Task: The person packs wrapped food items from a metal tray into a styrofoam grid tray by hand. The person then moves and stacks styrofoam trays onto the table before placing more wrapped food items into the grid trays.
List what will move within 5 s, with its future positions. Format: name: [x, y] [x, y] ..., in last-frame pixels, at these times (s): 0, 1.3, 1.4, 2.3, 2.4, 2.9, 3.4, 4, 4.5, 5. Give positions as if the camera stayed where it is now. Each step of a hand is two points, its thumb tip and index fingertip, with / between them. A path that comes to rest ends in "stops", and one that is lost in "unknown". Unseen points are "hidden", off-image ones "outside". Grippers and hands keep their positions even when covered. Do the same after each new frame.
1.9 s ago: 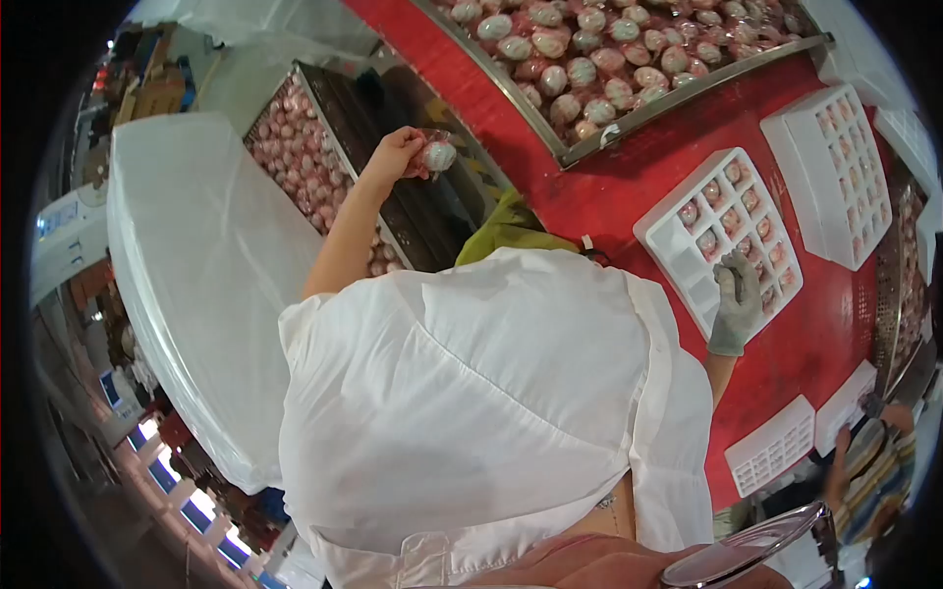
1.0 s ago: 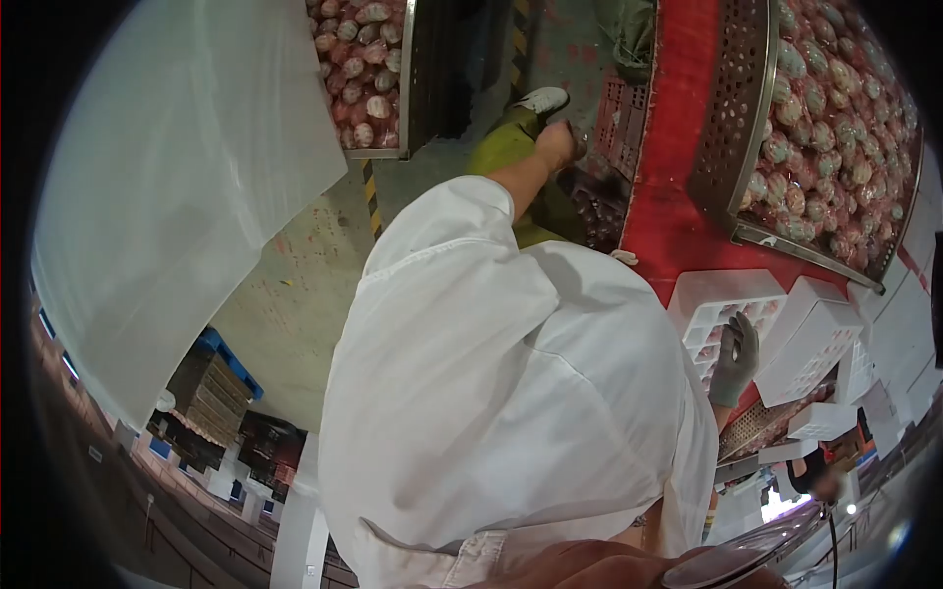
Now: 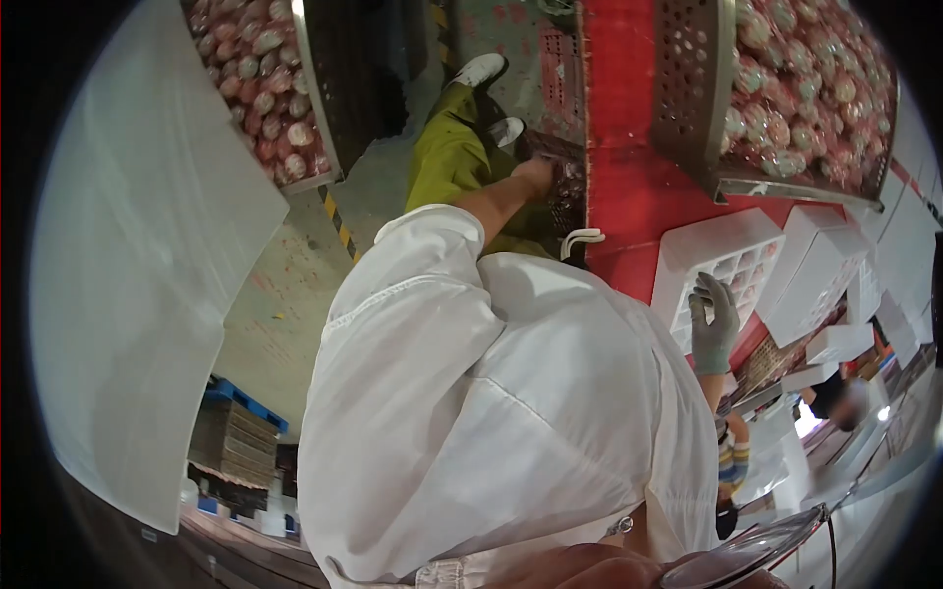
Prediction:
plastic-wrapped egg: hidden hidden hidden [713, 415] [715, 409] [700, 401] [694, 376] [700, 322] hidden hidden
left hand: [548, 178]/[551, 167] [832, 88]/[833, 82] [869, 161]/[865, 154] [740, 412]/[742, 410] [738, 406]/[740, 400] [711, 390]/[700, 388] [697, 348]/[696, 349] [681, 340]/[684, 338] [806, 164]/[824, 167] [835, 198]/[839, 198]
right hand: [696, 301]/[702, 275] [665, 412]/[674, 410] [650, 420]/[658, 420] [708, 411]/[719, 399] [705, 408]/[721, 400] [702, 418]/[717, 409] [693, 389]/[708, 391] [700, 323]/[706, 319] [701, 315]/[702, 311] [732, 363]/[739, 357]

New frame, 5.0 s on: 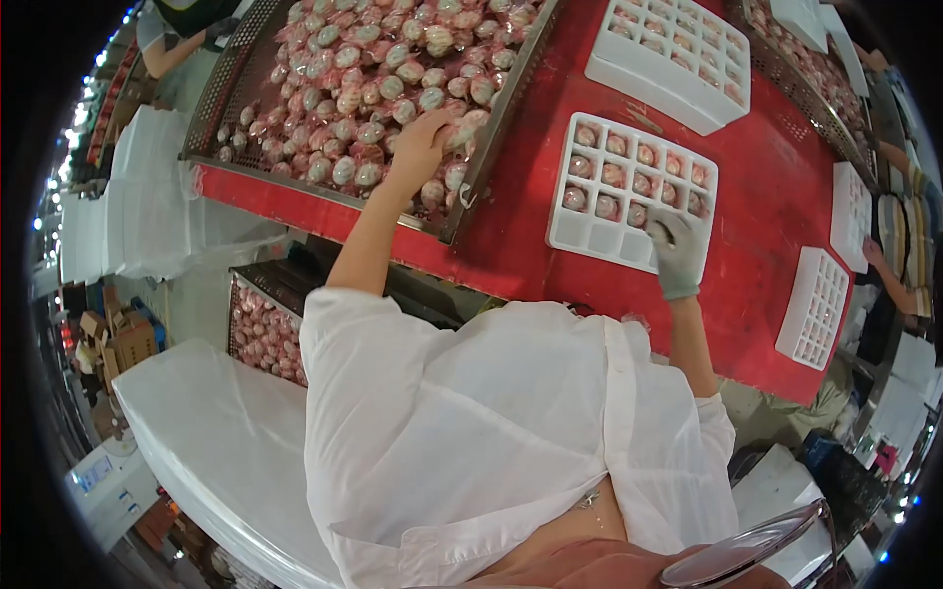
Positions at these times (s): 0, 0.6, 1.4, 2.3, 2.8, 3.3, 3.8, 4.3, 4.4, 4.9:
plastic-wrapped egg: [463, 133] [677, 269] [731, 308] [713, 273] [701, 235] [685, 233] stops
plastic-wrapped egg: hidden hidden hidden hidden hidden hidden [427, 158] [427, 158] [423, 160] [667, 280]
left hand: [448, 128]/[448, 123] [660, 255]/[660, 248] [724, 290]/[720, 287] [693, 273]/[693, 273] [691, 262]/[689, 255] [668, 256]/[672, 250] [430, 186]/[419, 174] [430, 175]/[409, 168] [422, 170]/[398, 159] [658, 300]/[658, 274]
right hand: [654, 226]/[653, 214] [675, 274]/[675, 249] [724, 313]/[729, 290] [711, 290]/[716, 262] [700, 236]/[706, 219] [686, 231]/[686, 227] [688, 237]/[688, 228] [703, 263]/[702, 251] [706, 265]/[704, 253] [673, 312]/[673, 261]

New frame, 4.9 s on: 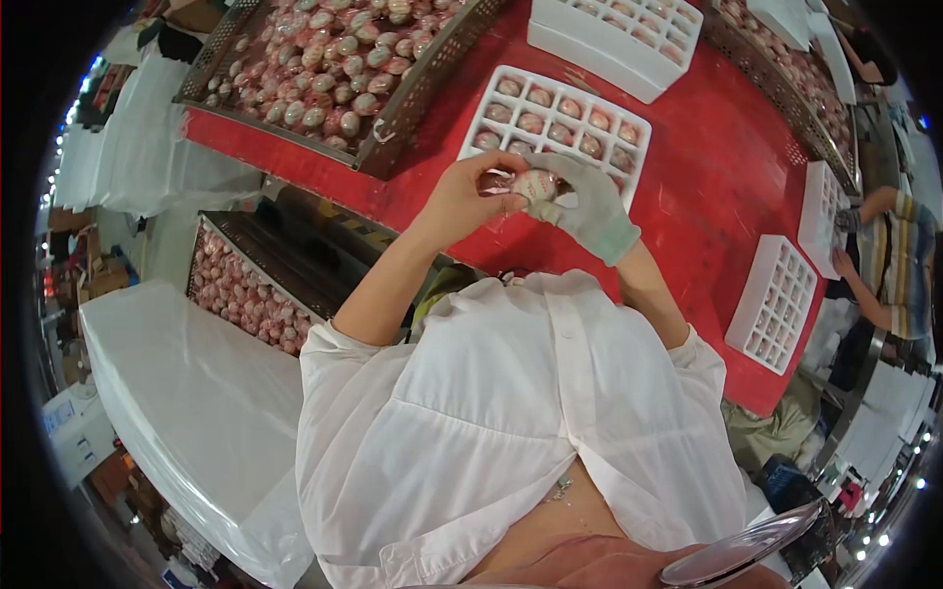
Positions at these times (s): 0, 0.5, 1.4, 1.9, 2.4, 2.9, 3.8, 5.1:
plastic-wrapped egg: [535, 187] [561, 214] [560, 226] [471, 162] [474, 168] stops
plastic-wrapped egg: hidden hidden hidden hidden hidden hidden [453, 177] [512, 176]
left hand: [521, 204]/[523, 178] [533, 182]/[536, 192] [543, 227]/[551, 227] [460, 190]/[461, 185] [402, 159]/[401, 147] [360, 106]/[361, 95] [444, 145]/[442, 149] [495, 198]/[503, 192]
right hand: [535, 216]/[534, 160] [564, 229]/[572, 203] [562, 241]/[569, 214] [471, 166]/[477, 150] [472, 170]/[476, 164] [474, 169]/[471, 161] [442, 201]/[471, 167] [509, 178]/[527, 164]

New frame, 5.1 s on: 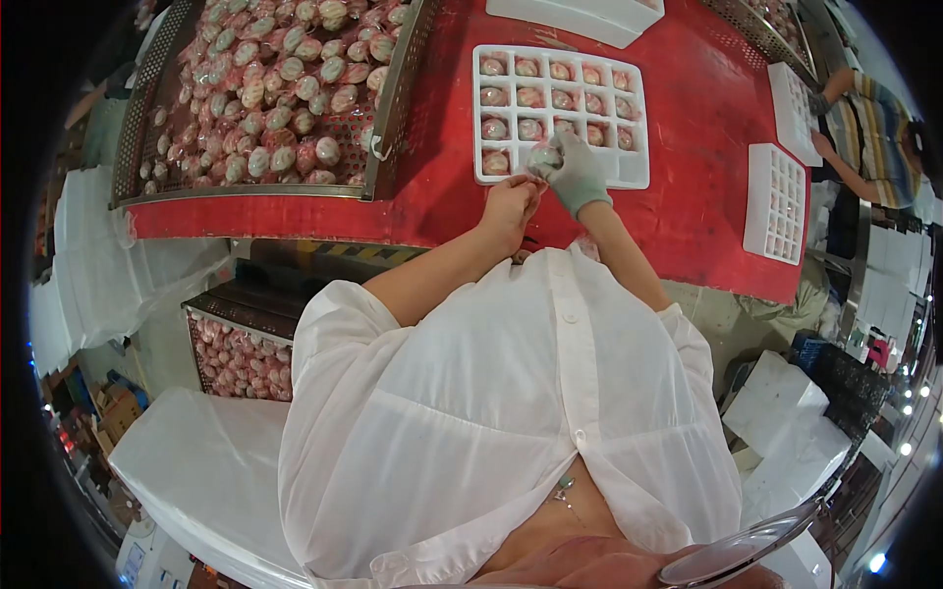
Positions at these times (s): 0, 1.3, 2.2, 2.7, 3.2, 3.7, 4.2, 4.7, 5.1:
plastic-wrapped egg: hidden hidden [515, 161] [568, 175] [594, 184] [607, 185] [592, 203] [590, 186] [586, 184]
left hand: [535, 186]/[538, 176] [371, 130]/[375, 113] [513, 181]/[510, 123] [544, 151]/[551, 147] [570, 184]/[571, 162] [584, 190]/[580, 174] [599, 156]/[597, 168] [592, 177]/[588, 175] [573, 180]/[574, 169]
right hand: [541, 161]/[553, 143] [532, 161]/[528, 153] [521, 177]/[510, 142] [570, 195]/[575, 156] [583, 213]/[598, 160] [598, 206]/[623, 163] [589, 226]/[590, 184] [583, 204]/[596, 174] [580, 199]/[586, 180]

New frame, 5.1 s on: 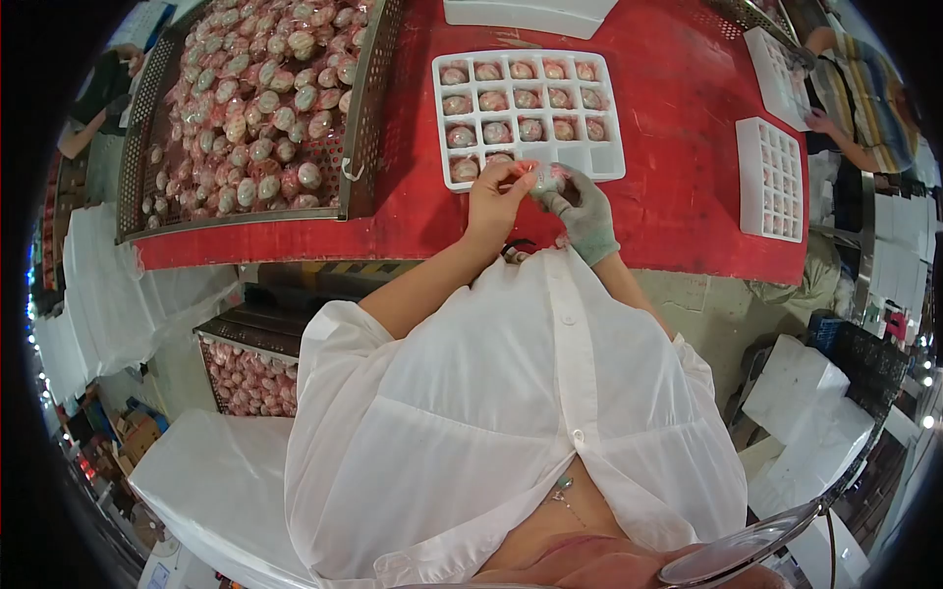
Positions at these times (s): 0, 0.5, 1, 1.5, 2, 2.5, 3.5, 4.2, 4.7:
plastic-wrapped egg: [547, 180] [550, 171] [537, 157] stops
plastic-wrapped egg: hidden hidden hidden hidden hidden hidden [509, 147] [557, 155] [549, 167]
left hand: [532, 177]/[532, 167] [535, 188]/[535, 163] [517, 183]/[520, 158] [515, 181]/[522, 159] [514, 176]/[511, 162] [303, 170]/[301, 148] [492, 172]/[477, 139] [541, 154]/[533, 143] [541, 123]/[542, 131]
right hand: [543, 196]/[549, 176] [545, 174]/[559, 160] [533, 166]/[542, 147] [539, 166]/[544, 145] [533, 158]/[535, 154] [537, 162]/[535, 159] [519, 169]/[511, 133] [554, 177]/[558, 136] [542, 191]/[553, 142]

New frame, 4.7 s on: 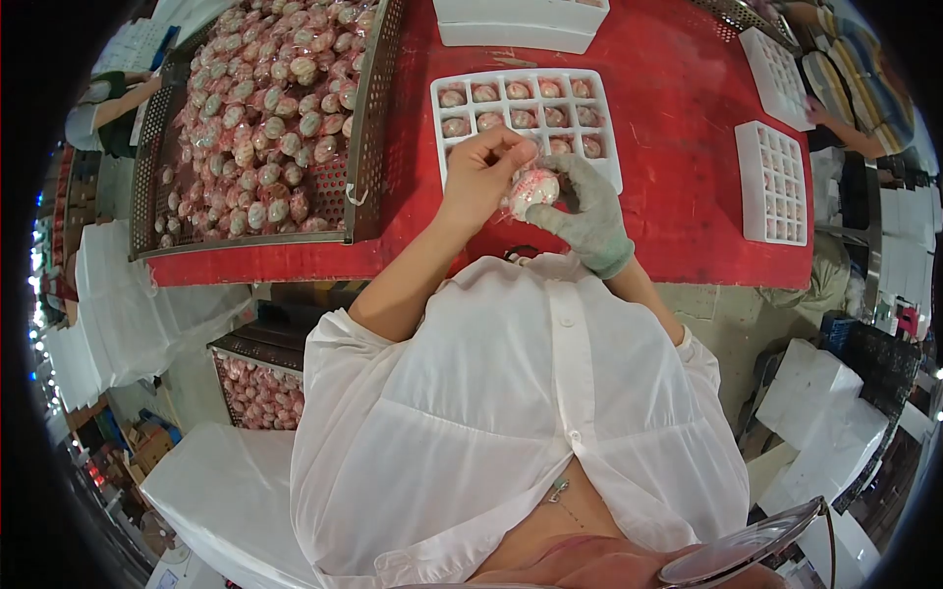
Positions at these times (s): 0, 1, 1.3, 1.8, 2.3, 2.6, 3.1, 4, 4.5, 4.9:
plastic-wrapped egg: [535, 191] [574, 177] [577, 199] [570, 178] [563, 180] stops
plastic-wrapped egg: hidden hidden hidden hidden hidden hidden hidden [580, 166] [611, 177] [627, 186]
left hand: [528, 147]/[530, 155] [558, 191]/[557, 180] [561, 207]/[561, 199] [568, 220]/[560, 188] [477, 174]/[481, 160] [338, 205]/[337, 194] [331, 194]/[328, 178] [553, 160]/[544, 144] [575, 153]/[582, 144] [607, 143]/[599, 148]
right hand: [529, 215]/[539, 166] [571, 187]/[585, 164] [576, 208]/[588, 191] [569, 183]/[582, 171] [561, 174]/[563, 171] [567, 178]/[560, 168] [593, 191]/[591, 180] [579, 182]/[582, 144] [595, 194]/[608, 158] [633, 206]/[635, 171]

